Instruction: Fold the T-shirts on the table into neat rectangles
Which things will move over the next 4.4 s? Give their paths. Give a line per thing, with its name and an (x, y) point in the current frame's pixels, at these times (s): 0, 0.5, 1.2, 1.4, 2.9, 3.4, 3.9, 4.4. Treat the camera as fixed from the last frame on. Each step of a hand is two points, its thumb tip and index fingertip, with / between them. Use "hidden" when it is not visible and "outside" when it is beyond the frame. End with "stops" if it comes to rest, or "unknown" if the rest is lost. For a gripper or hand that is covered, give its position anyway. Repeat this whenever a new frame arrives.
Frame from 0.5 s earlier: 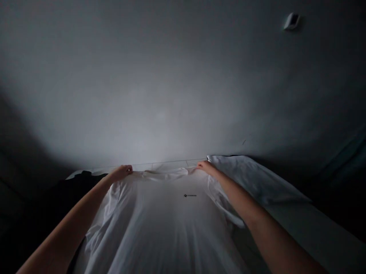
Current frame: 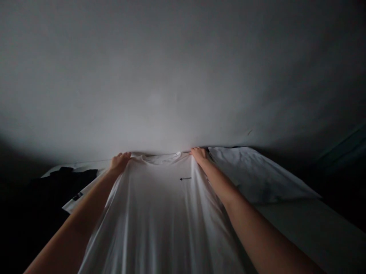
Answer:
white T-shirt with small chest logo: (161, 217) (157, 243) outside outside (165, 220) (164, 227) (162, 242) (162, 251)
left hand: (129, 159)/(130, 160) (113, 191)/(115, 185) outside outside (132, 156)/(132, 156) (134, 189)/(137, 177) (123, 213)/(126, 197) outside/(91, 262)
right hand: (191, 152)/(191, 153) (217, 180)/(214, 178) outside outside (189, 147)/(189, 147) (186, 176)/(188, 167) (191, 197)/(194, 185) (228, 258)/(229, 230)

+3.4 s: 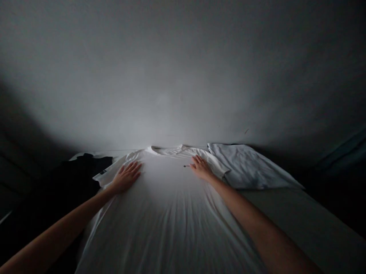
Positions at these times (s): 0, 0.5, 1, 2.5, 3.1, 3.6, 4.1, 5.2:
white T-shirt with small chest logo: (166, 204) (164, 213) (164, 214) (166, 225) (169, 218) (182, 217) (183, 221) (161, 213)
left hand: (142, 173)/(144, 164) (134, 189)/(136, 178) (106, 241)/(112, 218) unknown
right hand: (186, 165)/(189, 158) (189, 181)/(192, 172) (215, 223)/(218, 206) (268, 254)/(267, 253) (239, 220)/(241, 217) (247, 237)/(251, 230) (255, 258)/(260, 250) (253, 232)/(253, 229)

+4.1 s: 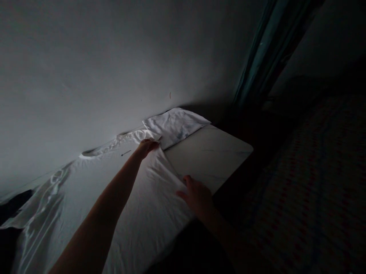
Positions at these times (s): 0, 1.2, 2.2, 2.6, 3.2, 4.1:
white T-shirt with small chest logo: (114, 204) (96, 210) (97, 213) (107, 212) (125, 205) (125, 201)
right hand: (179, 190)/(183, 183) (178, 174)/(179, 173) (156, 181)/(151, 172) (149, 184)/(145, 171) (80, 207)/(76, 201) (48, 225)/(56, 201)

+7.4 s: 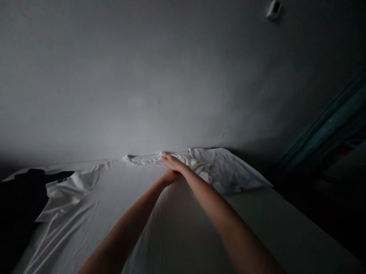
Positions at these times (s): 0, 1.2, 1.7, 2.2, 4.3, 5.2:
white T-shirt with small chest logo: (150, 225) (145, 226) (142, 221) (148, 218) (143, 246) (143, 249)
right hand: (162, 159)/(161, 161) (166, 163)/(169, 161) (160, 161)/(162, 156) (177, 160)/(182, 154) outside/(233, 253) outside

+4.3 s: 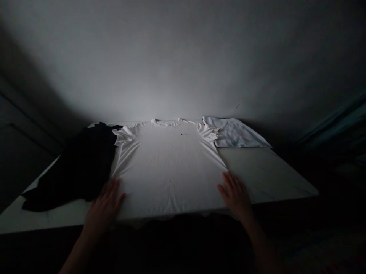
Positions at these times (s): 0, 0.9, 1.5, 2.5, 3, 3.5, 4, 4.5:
white T-shirt with small chest logo: (169, 164) (167, 171) (168, 169) (161, 171) (157, 170) (153, 169) (161, 167) (167, 165)
black T-shirt: (77, 166) (77, 166) (77, 166) (61, 167) (64, 170) stops
left hand: (120, 199)/(124, 186) (127, 140)/(120, 140) (118, 133)/(118, 132) (76, 175)/(92, 167) (121, 165)/(116, 167) (114, 170)/(114, 174) (110, 178)/(120, 168) (138, 153)/(136, 146)
right hand: (218, 185)/(222, 172) (130, 172)/(128, 167) (123, 190)/(114, 181) (125, 145)/(123, 143) (119, 138)/(115, 133) unknown

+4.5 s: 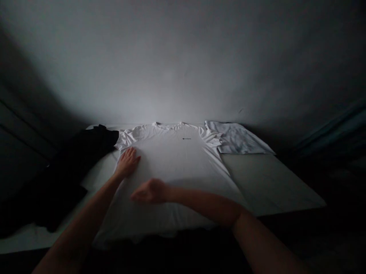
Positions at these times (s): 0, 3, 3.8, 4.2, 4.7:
white T-shirt with small chest logo: (170, 172) (153, 167) (170, 171) (175, 170) (176, 169)
left hand: (139, 158)/(137, 150) (122, 163)/(116, 164) (145, 207)/(150, 199) (156, 209)/(160, 201) (144, 135)/(146, 132)

